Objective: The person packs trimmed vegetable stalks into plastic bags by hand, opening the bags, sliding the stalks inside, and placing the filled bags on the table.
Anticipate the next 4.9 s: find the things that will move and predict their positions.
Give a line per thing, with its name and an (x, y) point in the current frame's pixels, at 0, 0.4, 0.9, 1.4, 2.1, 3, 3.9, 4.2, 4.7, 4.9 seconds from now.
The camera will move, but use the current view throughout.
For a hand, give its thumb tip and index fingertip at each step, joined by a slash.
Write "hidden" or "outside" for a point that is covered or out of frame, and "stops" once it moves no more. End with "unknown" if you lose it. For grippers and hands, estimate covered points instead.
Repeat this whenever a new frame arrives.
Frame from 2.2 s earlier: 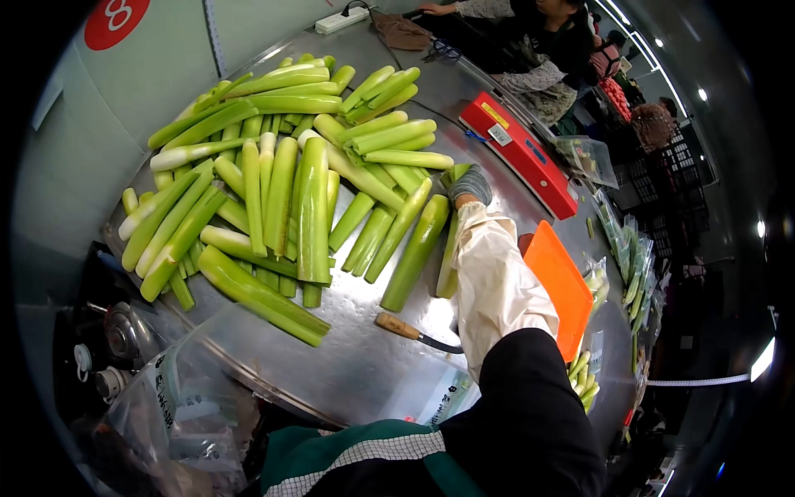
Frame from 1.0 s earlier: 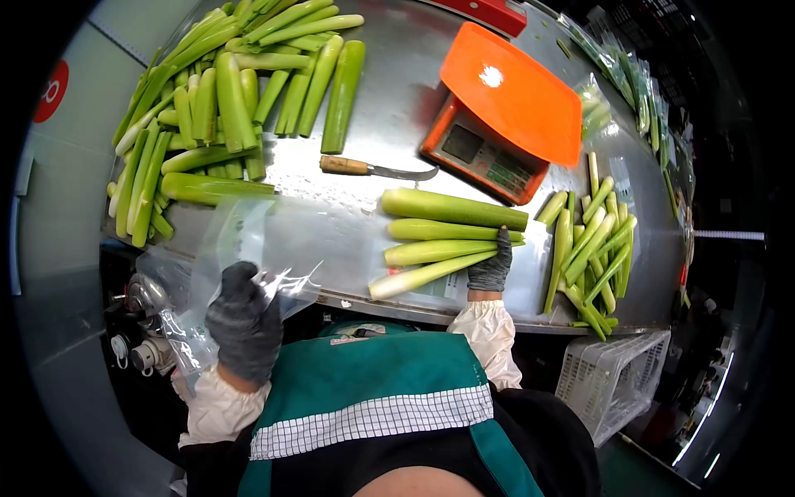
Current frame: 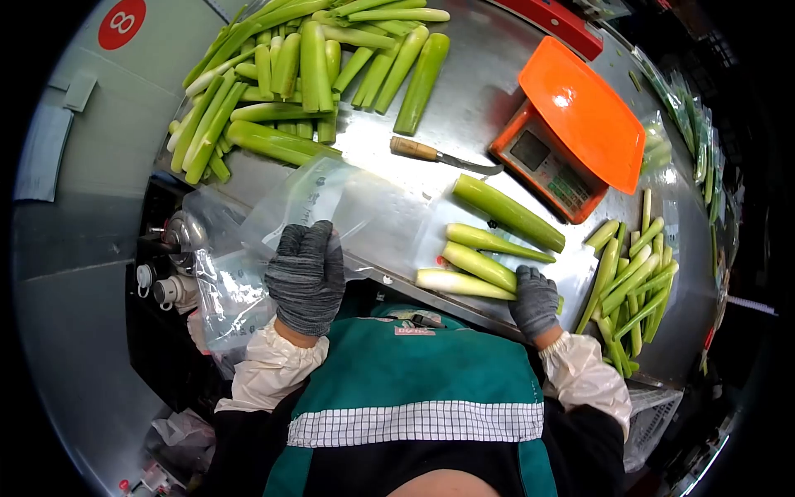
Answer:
bunch of green stalks: (487, 248) (451, 237) (432, 238) (396, 221) (368, 233) (389, 239) (411, 241) (406, 243) (396, 249) (398, 250)
clear printed plastic bag: (317, 209) (341, 215) (310, 213) (372, 215) (375, 248) (401, 254) (403, 242) (405, 244) (404, 258) (406, 258)
left hand: (332, 245)/(334, 222) (348, 231)/(348, 219) (414, 254)/(412, 227) (446, 313)/(454, 270) (466, 282)/(464, 260) (474, 278)/(461, 280) (494, 286)/(489, 266) (496, 294)/(489, 269) (493, 315)/(490, 284) (489, 322)/(490, 288)
right hand: (517, 297)/(520, 277) (485, 276)/(496, 244) (459, 289)/(471, 245) (421, 263)/(420, 240) (509, 318)/(501, 289) (549, 284)/(559, 254) (494, 319)/(501, 281) (459, 308)/(456, 279) (447, 311)/(438, 279) (450, 314)/(437, 281)

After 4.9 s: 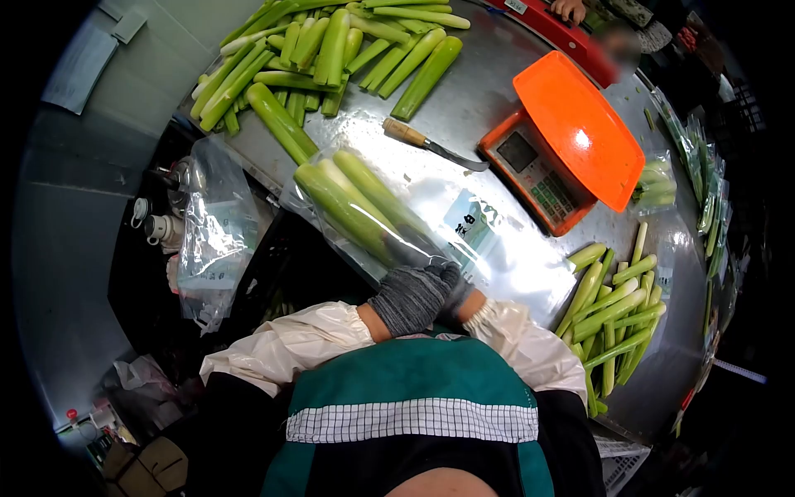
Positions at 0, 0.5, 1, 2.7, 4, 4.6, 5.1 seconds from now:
bunch of green stalks: (358, 206) (365, 210) (362, 202) (691, 120) (621, 28) stops
clear printed plastic bag: (360, 211) (365, 214) (366, 210) (690, 119) (631, 19) stops
clear printed plastic bag: hidden hidden hidden (695, 277) (690, 304) (689, 376) (553, 337)
left hand: (441, 307)/(447, 271) (458, 287)/(470, 255) (446, 310)/(456, 268) (730, 104)/(727, 100) (643, 162)/(658, 149) (579, 232)/(565, 263) (472, 238)/(488, 243)
right hand: (401, 289)/(395, 253) (417, 285)/(417, 265) (398, 289)/(395, 267) unknown

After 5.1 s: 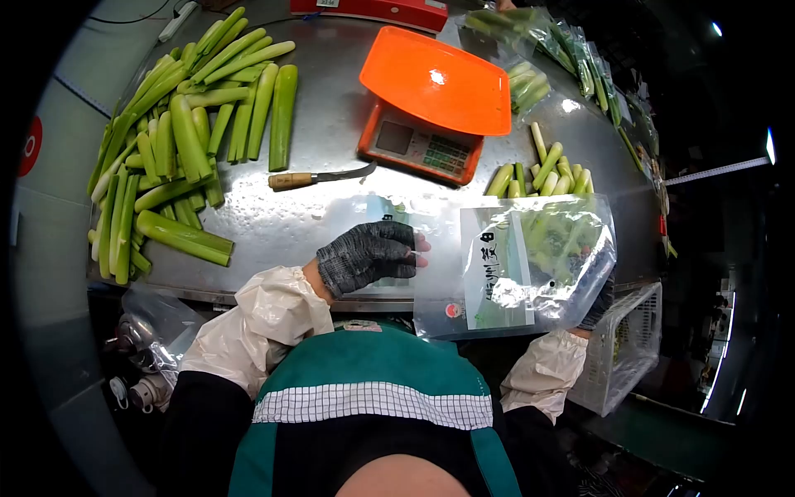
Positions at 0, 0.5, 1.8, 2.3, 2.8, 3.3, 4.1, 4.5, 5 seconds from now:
clear printed plastic bag: (515, 267) (486, 260) (230, 246) (124, 274) (136, 256) (144, 250) (136, 253) (152, 242) (189, 237)
bunch of green stalks: (242, 58) (242, 58) (242, 58) (242, 58) (242, 58) (236, 56) (255, 11) (401, 188) (411, 236)
left hand: (405, 242)/(419, 235) (390, 262)/(389, 269) (242, 290)/(209, 274) (81, 360)/(72, 364) (186, 297)/(170, 281) (168, 292)/(155, 270) (155, 296)/(143, 283) (165, 272)/(157, 271) (215, 257)/(208, 255)
right hand: (606, 266)/(596, 241) (571, 270)/(561, 240) (247, 292)/(240, 271) (139, 310)/(123, 284) (229, 98)/(209, 62) (212, 82)/(178, 82) outside (429, 134)/(452, 110) (491, 236)/(481, 220)

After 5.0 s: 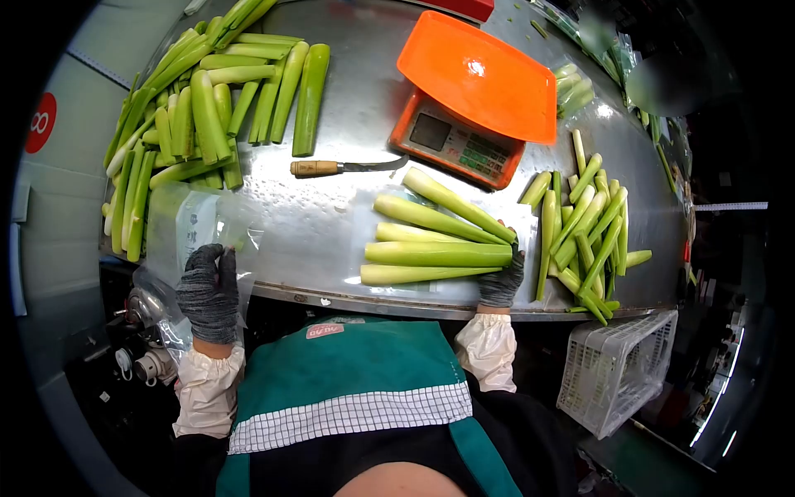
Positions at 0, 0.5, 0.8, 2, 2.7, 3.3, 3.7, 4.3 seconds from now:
clear printed plastic bag: (199, 230) (197, 236) (195, 234) (203, 251) (256, 256) (277, 240) (290, 238) (284, 242)
bunch of green stalks: (437, 236) (433, 236) (430, 238) (270, 250) (262, 240) (417, 251) (413, 250) (414, 263)
left hand: (226, 251)/(219, 249) (224, 257)/(220, 251) (220, 259)/(216, 248) (288, 297)/(270, 269) (353, 327)/(345, 293) (366, 275)/(364, 264) (376, 277)/(375, 262) (375, 226)/(368, 228)
right hand: (522, 250)/(513, 231) (480, 243)/(487, 209) (474, 237)/(480, 206) (313, 311)/(308, 270) (310, 293)/(297, 246) (446, 289)/(447, 259) (450, 282)/(454, 250) (435, 312)/(445, 280)

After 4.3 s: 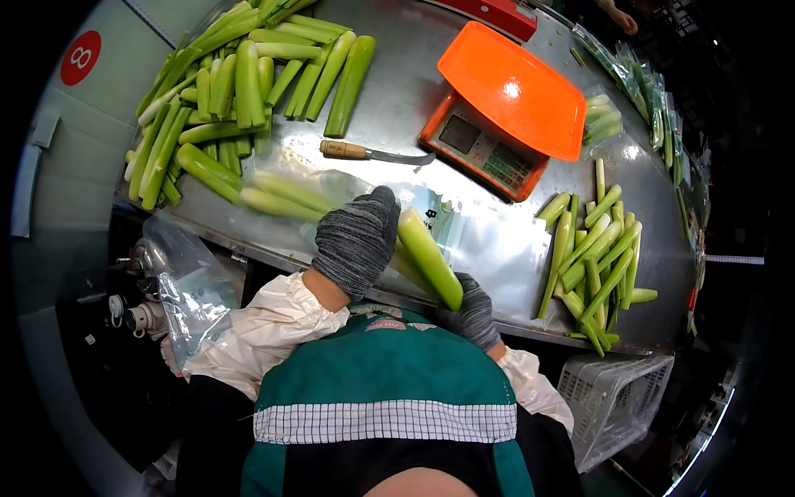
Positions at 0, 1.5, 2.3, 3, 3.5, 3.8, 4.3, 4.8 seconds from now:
bunch of green stalks: (425, 258) (437, 258) (425, 244) (433, 243) (416, 241) (417, 247) (342, 211) (335, 215)
left hand: (395, 206)/(388, 207) (395, 202)/(384, 200) (386, 196)/(382, 194) (372, 211)/(375, 201) (386, 220)/(387, 207) (405, 243)/(408, 227) (406, 233)/(405, 219) (401, 244)/(402, 231)
right hand: (437, 308)/(452, 278) (479, 295)/(482, 262) (450, 289)/(463, 253) (464, 271)/(462, 239) (450, 275)/(449, 240) (449, 274)/(448, 238) (395, 270)/(408, 242) (407, 279)/(421, 246)

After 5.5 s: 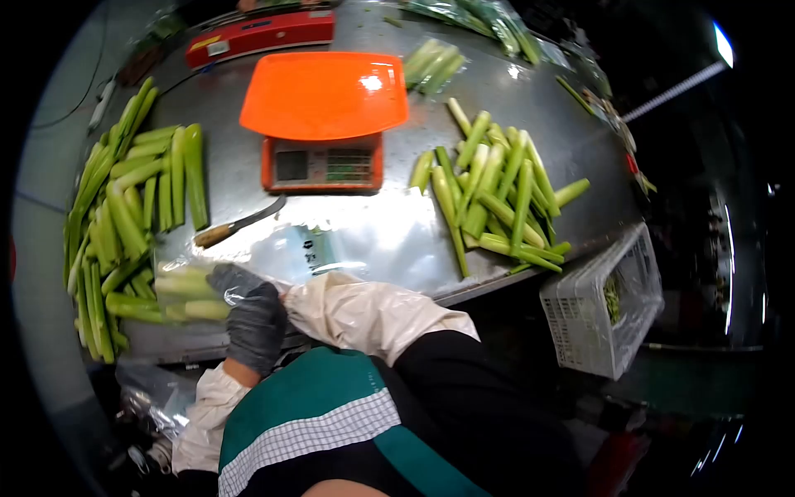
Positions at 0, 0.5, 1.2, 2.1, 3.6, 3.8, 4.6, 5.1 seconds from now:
clear printed plastic bag: (205, 292) (196, 324) (243, 339) (232, 294) (469, 50) (464, 54) (440, 72) (440, 72)
bunch of green stalks: (196, 294) (231, 354) (246, 324) (231, 283) (471, 53) (465, 56) (438, 74) (438, 74)
clear printed plastic bag: (342, 251) (342, 251) (342, 251) (342, 251) (342, 251) (342, 251) (340, 264) (326, 263)
left hand: (274, 302)/(271, 301) (109, 286)/(98, 260) (230, 262)/(232, 253) (133, 327)/(129, 314) (463, 8)/(457, 6) unknown
right hand: (260, 320)/(253, 308) (316, 243)/(263, 201) (291, 320)/(274, 307) (323, 273)/(319, 254) (521, 56)/(515, 49) unknown

